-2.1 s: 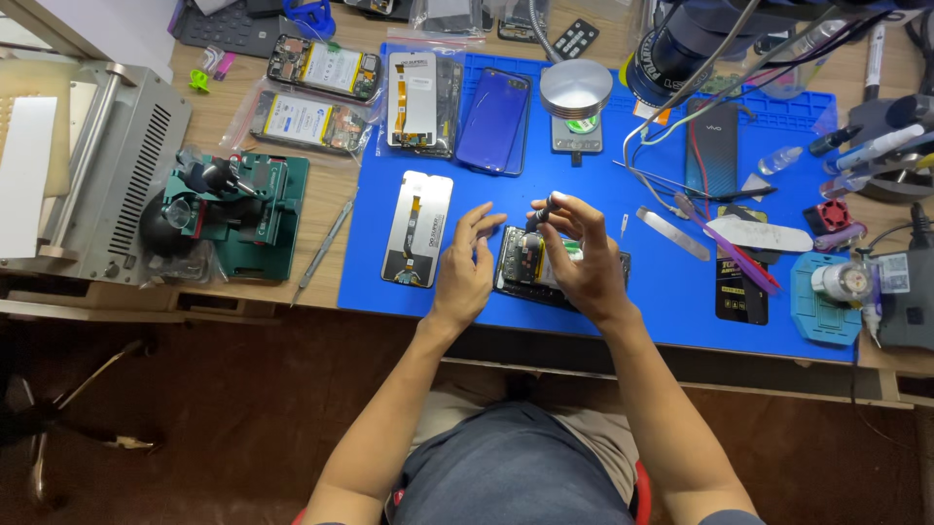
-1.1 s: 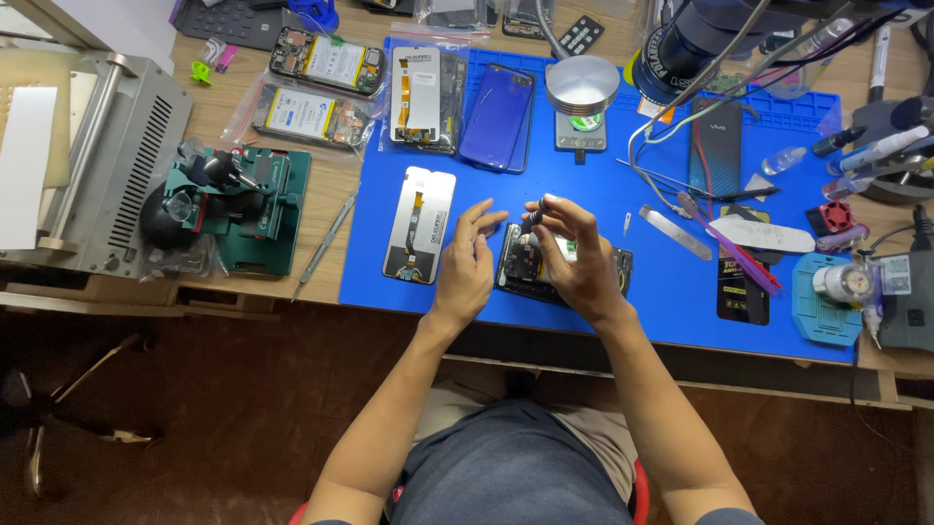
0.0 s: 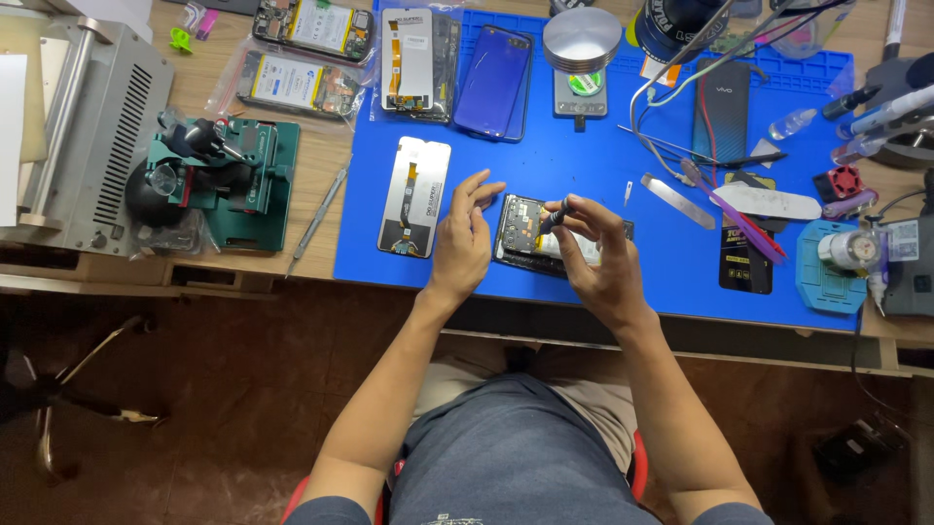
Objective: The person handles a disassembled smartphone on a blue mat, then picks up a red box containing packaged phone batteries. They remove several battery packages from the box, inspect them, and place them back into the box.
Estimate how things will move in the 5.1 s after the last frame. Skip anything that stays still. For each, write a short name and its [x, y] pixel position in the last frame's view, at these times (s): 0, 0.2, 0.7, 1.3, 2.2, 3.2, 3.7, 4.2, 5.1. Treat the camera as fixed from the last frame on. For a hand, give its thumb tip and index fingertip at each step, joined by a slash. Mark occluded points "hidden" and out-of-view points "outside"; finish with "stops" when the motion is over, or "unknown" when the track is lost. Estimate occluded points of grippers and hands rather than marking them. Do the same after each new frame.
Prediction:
dark precision screwdriver: [555, 219] [550, 219] [535, 205] [529, 202] [524, 206] [697, 191] [712, 203] [616, 174] [544, 194]
left hand: [475, 212]/[487, 171] [473, 212]/[488, 171] [473, 211]/[485, 169] [472, 210]/[484, 168] [477, 213]/[489, 171] [563, 144]/[561, 139] [567, 135]/[564, 130] [541, 189]/[528, 172] [497, 198]/[497, 167]
right hand: [558, 230]/[571, 196] [554, 229]/[571, 193] [540, 216]/[553, 181] [531, 211]/[546, 180] [527, 219]/[532, 198] [686, 209]/[713, 180] [701, 208]/[757, 180] [609, 185]/[668, 162] [545, 209]/[559, 165]

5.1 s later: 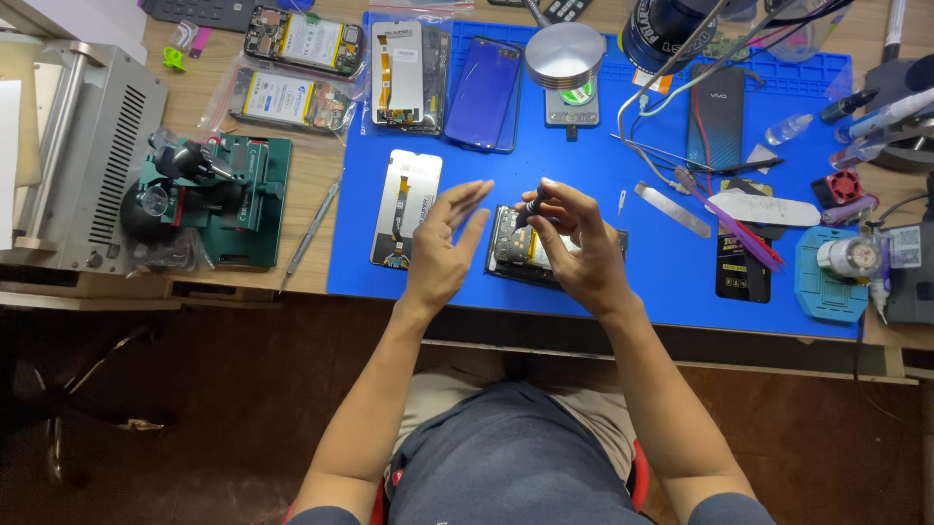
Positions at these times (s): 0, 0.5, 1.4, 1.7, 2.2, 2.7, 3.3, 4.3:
dark precision screwdriver: [531, 209] [514, 217] [521, 225] hidden hidden hidden [587, 212] [704, 223]
left hand: [485, 213]/[485, 181] [466, 218]/[470, 188] [472, 219]/[477, 187] [479, 220]/[482, 188] [486, 219]/[489, 191] [493, 219]/[502, 190] [498, 212]/[512, 188] [525, 168]/[525, 166]
right hand: [533, 223]/[546, 180] [518, 229]/[523, 193] [513, 239]/[513, 216] [511, 239]/[506, 219] [514, 240]/[521, 223] [520, 239]/[510, 218] [579, 224]/[605, 198] [692, 228]/[741, 209]

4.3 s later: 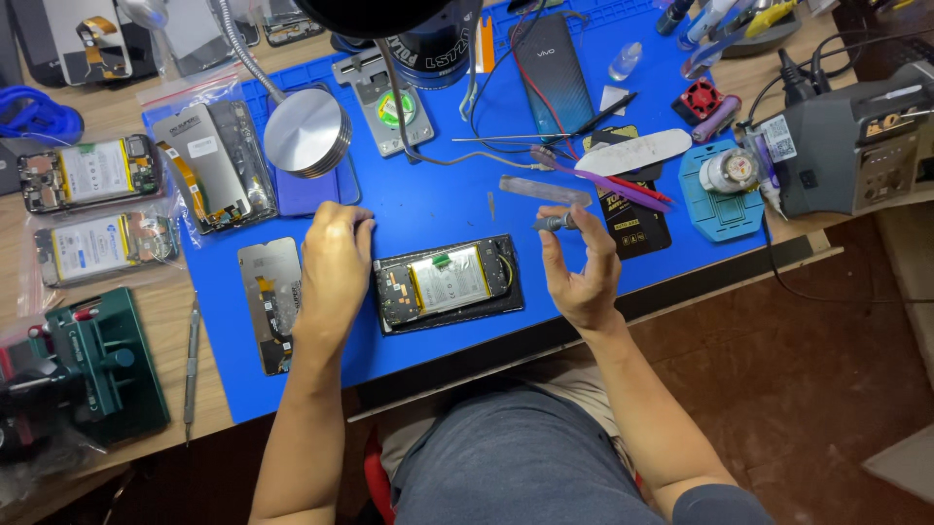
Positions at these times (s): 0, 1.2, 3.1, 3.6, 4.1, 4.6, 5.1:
dark precision screwdriver: [553, 223] [531, 215] [558, 161] stops
disassembled smartphone with exposed battery: [445, 283] [445, 283] [445, 283] [456, 270] [504, 238] [536, 257] [536, 257]
cardboard box of packaged phone parts: hidden outside outside outside [247, 366] [362, 276] [353, 269]
red Meetoo sleeve: hidden hidden outside [18, 405] [260, 402] [388, 318] [376, 307]
left hand: [370, 222]/[368, 220] [352, 241]/[352, 225] outside outside [327, 443]/[240, 475] [458, 341]/[409, 385] [455, 352]/[304, 338]
right hand: [545, 232]/[574, 207] [523, 231]/[522, 224] [680, 263]/[710, 306] [437, 327]/[438, 256] [486, 273]/[505, 221] [428, 323]/[412, 260] [413, 298]/[394, 246]

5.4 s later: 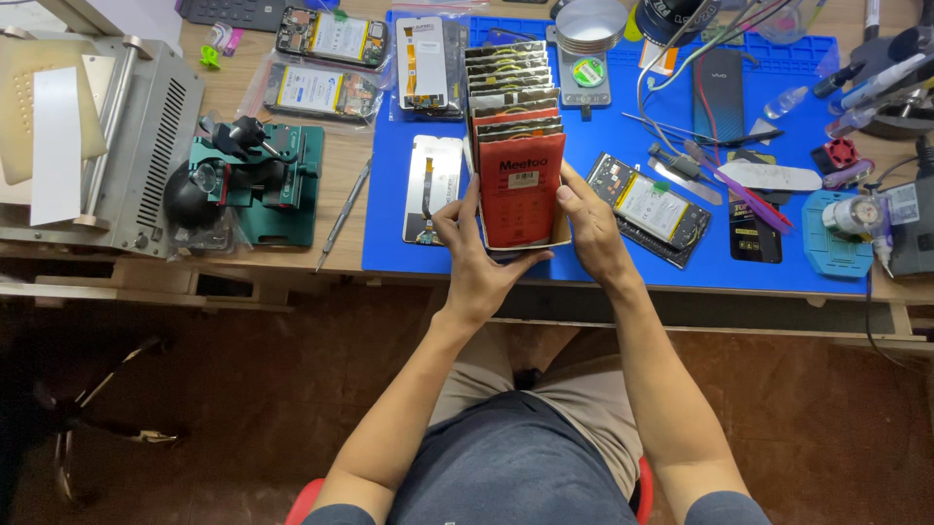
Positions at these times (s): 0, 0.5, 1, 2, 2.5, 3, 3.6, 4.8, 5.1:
red Meetoo sleeve: [521, 191] [521, 191] [520, 191] [536, 207] [528, 212] [586, 201] [555, 197] [565, 256] [560, 255]
new Meetoo replacement screen: hidden hidden hidden [542, 185] [566, 187] [652, 175] [660, 153] [646, 187] [646, 184]
left hand: [550, 256]/[474, 178] [544, 259]/[475, 183] [478, 218]/[476, 175] [489, 235]/[503, 199] [526, 234]/[510, 204] [566, 247]/[561, 221] [571, 232]/[580, 158] [598, 290]/[577, 210] [593, 292]/[575, 206]
right hand: [558, 183]/[547, 147] [559, 193]/[561, 159] [555, 190]/[559, 165] [565, 192]/[556, 151] [563, 200]/[549, 193] [700, 144]/[673, 153] [713, 149]/[705, 127] [703, 160]/[695, 136] [694, 167]/[696, 139]

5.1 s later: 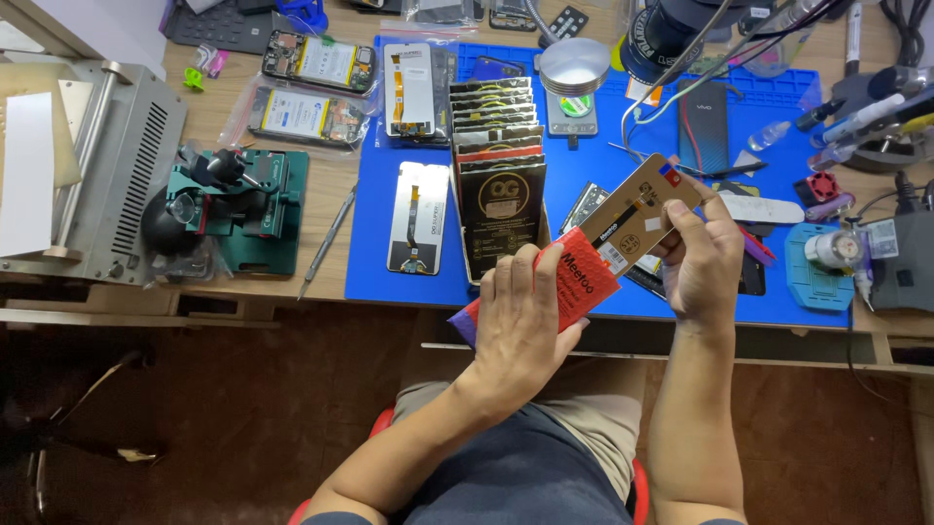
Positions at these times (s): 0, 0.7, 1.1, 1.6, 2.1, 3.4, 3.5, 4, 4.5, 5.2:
red Meetoo sleeve: [543, 292] [531, 283] [545, 278] [589, 310] [580, 344] [601, 339] stops
new Meetoo replacement screen: [630, 219] [630, 213] [642, 194] [647, 180] [615, 203] [628, 204] [627, 204] [629, 206] stops
left hand: [577, 328]/[558, 246] [567, 315]/[539, 234] [582, 308]/[569, 245] [583, 312]/[556, 235] [579, 325]/[559, 254] [579, 326]/[575, 256] [579, 326]/[575, 256] [579, 326]/[574, 256] [579, 324]/[575, 256] [585, 329]/[581, 261]
right hand: [678, 205]/[680, 176] [689, 192]/[698, 165] [675, 205]/[673, 182] [643, 229]/[661, 180] [638, 220]/[631, 192] [649, 216]/[643, 186] [649, 216]/[642, 185] [650, 224]/[645, 191] stops

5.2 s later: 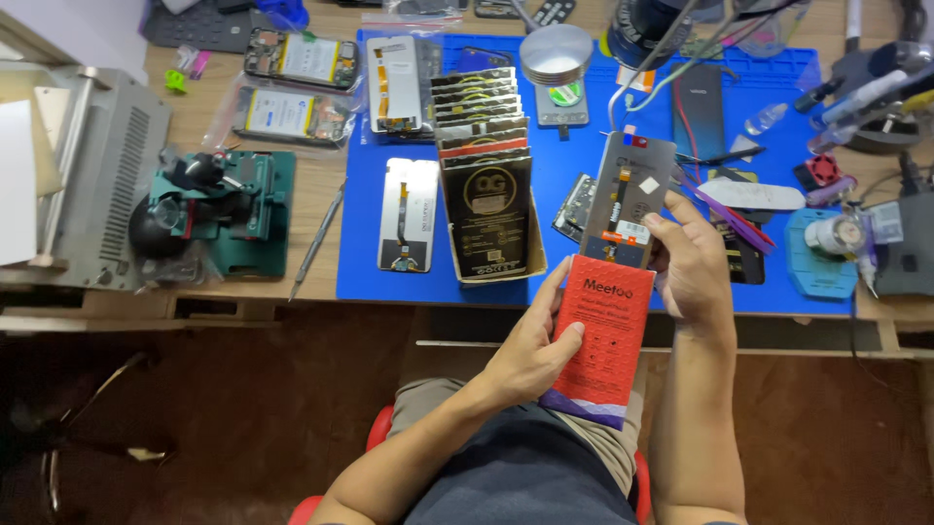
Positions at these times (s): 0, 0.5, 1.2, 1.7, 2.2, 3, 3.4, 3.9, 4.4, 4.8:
red Meetoo sleeve: [598, 340] [543, 371] [378, 332] [378, 317] [511, 185] [512, 203] [505, 213] [492, 209] [490, 220] [490, 220]
new Meetoo replacement screen: [626, 203] [572, 201] [345, 176] [353, 159] [567, 60] [549, 61] [538, 44] [564, 45] [584, 106] [583, 125]
silver-backed phone screen with flex cable: [407, 214] [407, 214] [407, 214] [407, 214] [407, 214] [407, 214] [407, 214] [407, 214] [407, 206] [390, 201]
left hand: [581, 325]/[575, 255] [525, 307]/[535, 267] [344, 254]/[347, 214] [348, 244]/[350, 200] [314, 169]/[326, 148] [480, 203]/[475, 151] [476, 212]/[463, 167] [468, 211]/[449, 170] [437, 242]/[374, 199] [412, 234]/[352, 190]
right hand: [649, 218]/[644, 187] [593, 237]/[592, 188] [386, 217]/[376, 180] [398, 212]/[389, 170] [570, 119]/[593, 67] [553, 132]/[564, 98] [547, 125]/[557, 94] [571, 117]/[583, 75] [581, 185]/[596, 151] [583, 199]/[599, 162]

